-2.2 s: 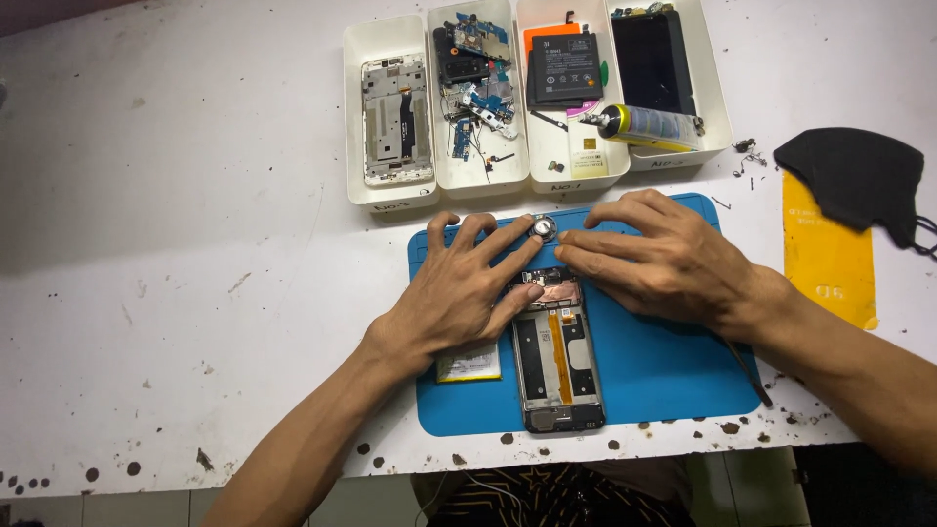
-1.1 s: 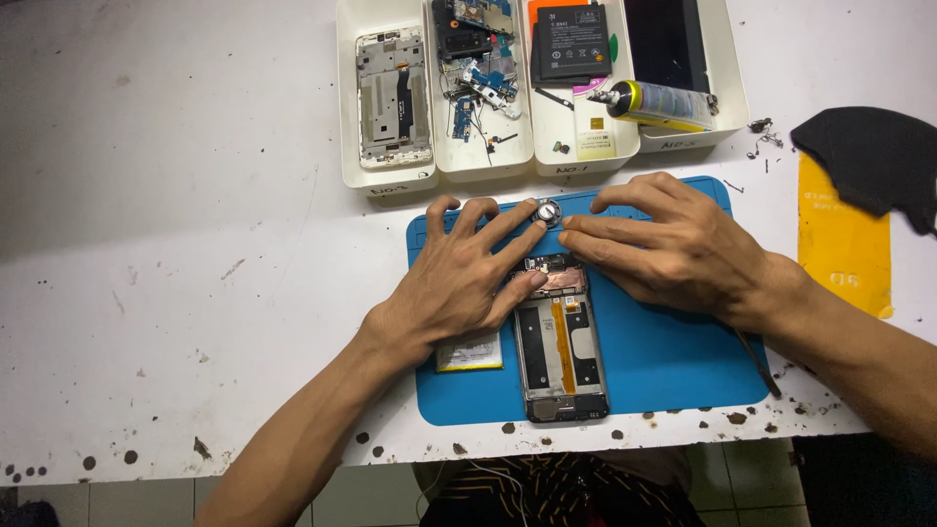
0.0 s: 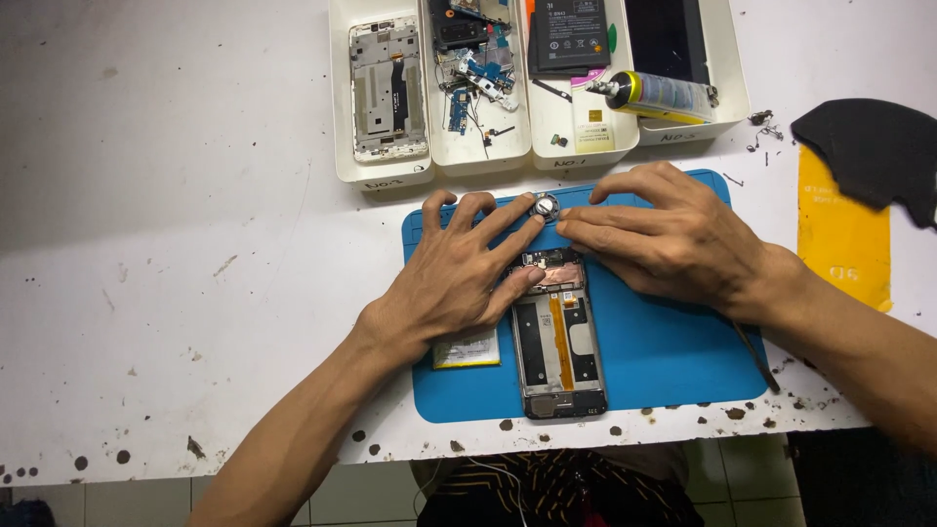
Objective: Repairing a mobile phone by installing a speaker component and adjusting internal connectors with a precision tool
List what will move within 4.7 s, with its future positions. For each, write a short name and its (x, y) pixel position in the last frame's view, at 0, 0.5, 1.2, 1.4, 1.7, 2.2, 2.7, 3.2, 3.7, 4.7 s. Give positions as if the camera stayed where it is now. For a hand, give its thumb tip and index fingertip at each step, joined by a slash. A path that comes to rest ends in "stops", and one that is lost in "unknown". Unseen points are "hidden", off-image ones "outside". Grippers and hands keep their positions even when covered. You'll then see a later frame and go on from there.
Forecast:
small black-handled precision screwdriver: hidden (585, 203) (581, 205) (588, 208) (598, 212) (616, 219) (634, 227) (598, 223) (573, 212) (479, 208)
left hand: (539, 272)/(539, 221) (538, 276)/(540, 221) (541, 275)/(540, 221) (539, 275)/(539, 221) (538, 276)/(541, 221) (539, 275)/(542, 221) (539, 275)/(541, 222) (394, 188)/(397, 168) (252, 150)/(259, 164) (268, 154)/(273, 156)
right hand: (584, 246)/(562, 229) (597, 213)/(588, 193) (596, 215)/(587, 195) (594, 226)/(579, 204) (599, 221)/(583, 203) (603, 223)/(587, 206) (619, 238)/(604, 227) (599, 250)/(580, 223) (574, 225)/(563, 206) (485, 210)/(478, 197)

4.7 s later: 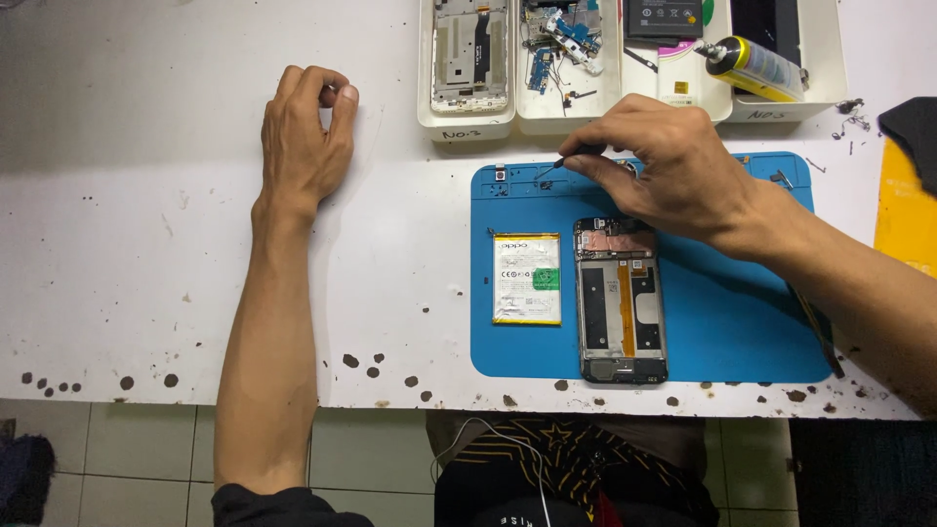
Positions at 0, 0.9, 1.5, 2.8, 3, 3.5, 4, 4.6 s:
small black-handled precision screwdriver: (564, 161) (644, 154) (692, 190) (655, 199) (653, 200) (653, 200) (664, 197) (691, 196)
left hand: (347, 90)/(348, 95) (348, 94)/(351, 98) (385, 99)/(383, 88) (558, 239)/(594, 222) (560, 240)/(594, 223) (565, 243)/(594, 224) (566, 238)/(594, 217) (593, 244)/(631, 215)
right hand: (570, 165)/(565, 149) (669, 148)/(658, 129) (710, 186)/(700, 167) (670, 197)/(666, 180) (670, 197)/(665, 181) (668, 196)/(665, 183) (682, 194)/(680, 182) (707, 201)/(703, 179)

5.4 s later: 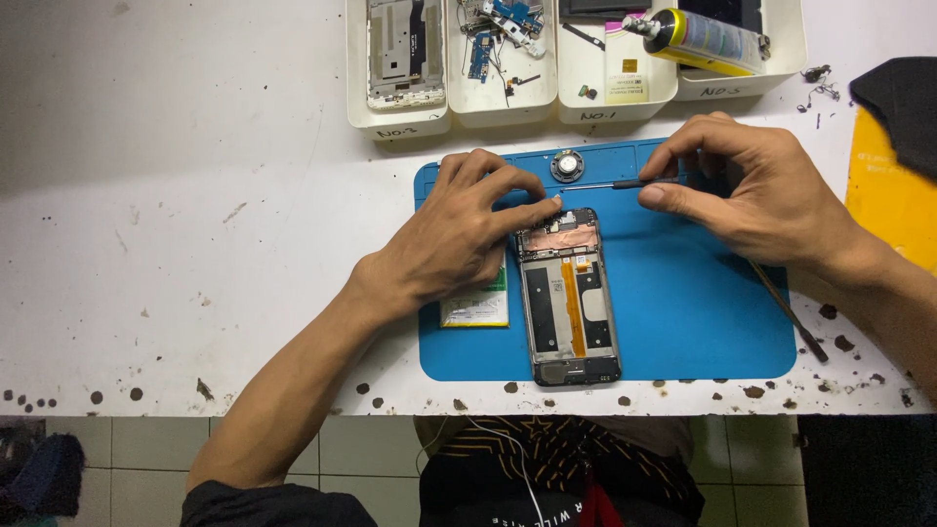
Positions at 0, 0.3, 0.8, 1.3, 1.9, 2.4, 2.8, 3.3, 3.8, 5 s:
small black-handled precision screwdriver: (624, 184) (625, 186) (627, 201) (617, 209) (605, 222) stops
left hand: (516, 236)/(560, 199) (542, 218)/(555, 176) (595, 207)/(606, 188) (495, 213)/(528, 187) (532, 253)/(530, 216) (533, 254)/(530, 216) (537, 251)/(530, 227) (535, 251)/(530, 229) (535, 251)/(531, 227) (534, 238)/(533, 227)
right hand: (645, 199)/(644, 177) (647, 200)/(648, 176) (642, 212)/(642, 192) (641, 225)/(635, 201) (626, 236)/(622, 215) (625, 237)/(620, 217) (624, 238)/(620, 217) (625, 240)/(618, 219) (625, 232)/(619, 220) (624, 230)/(626, 216)

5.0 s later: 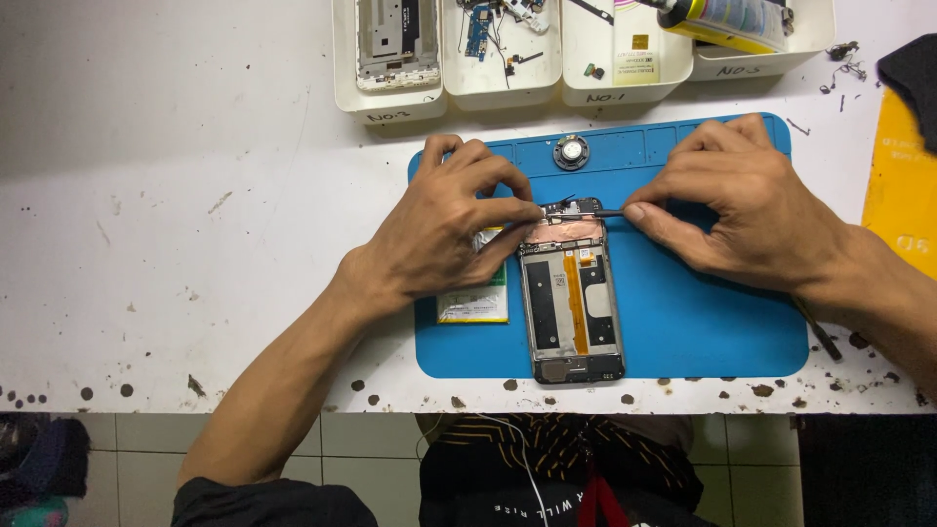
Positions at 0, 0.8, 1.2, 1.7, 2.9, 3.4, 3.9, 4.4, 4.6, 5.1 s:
small black-handled precision screwdriver: (608, 212) (608, 213) (608, 214) (610, 212) (633, 185) (648, 188) (639, 186) (608, 192) (593, 197) (592, 196)
right hand: (632, 220)/(634, 206) (631, 219)/(633, 207) (631, 218)/(633, 207) (632, 217)/(635, 206) (659, 186)/(651, 173) (670, 170)/(662, 165) (660, 186)/(653, 167) (618, 205)/(615, 182) (604, 203)/(601, 183) (608, 196)/(603, 179)

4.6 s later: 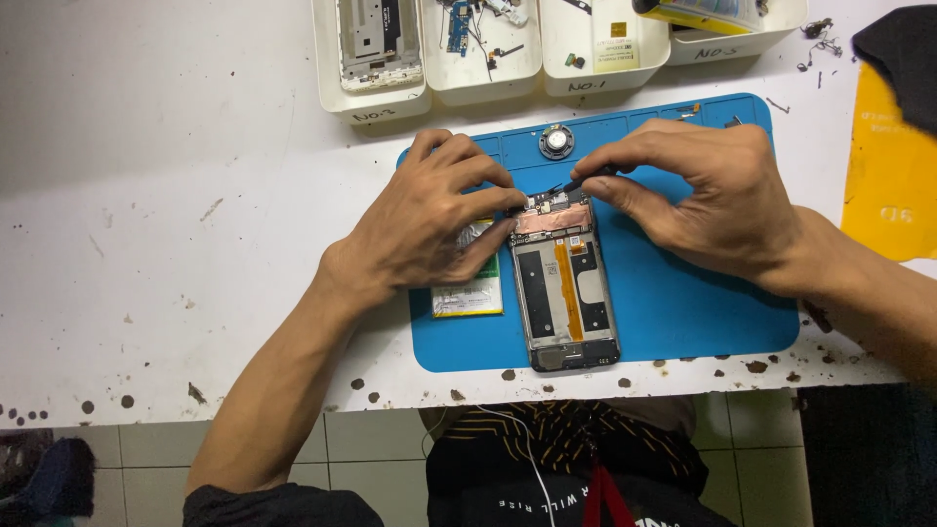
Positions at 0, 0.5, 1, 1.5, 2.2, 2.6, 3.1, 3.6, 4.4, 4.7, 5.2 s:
small black-handled precision screwdriver: (577, 184) (576, 183) (585, 166) (583, 166) (582, 165) (580, 166) (579, 165) (578, 165) (584, 177) (562, 180) (559, 185)
left hand: (520, 222)/(521, 203) (520, 222)/(521, 204) (520, 220)/(520, 204) (521, 222)/(518, 204) (521, 221)/(521, 204) (521, 219)/(521, 206) (519, 221)/(521, 208) (509, 228)/(532, 212) (504, 233)/(531, 214) stops
right hand: (588, 189)/(584, 170) (592, 183)/(586, 166) (604, 154)/(595, 141) (597, 152)/(593, 142) (598, 153)/(595, 142) (596, 150)/(597, 143) (593, 151)/(595, 142) (592, 149)/(594, 141) (604, 176)/(598, 150) (569, 170)/(561, 146) (568, 178)/(564, 154)

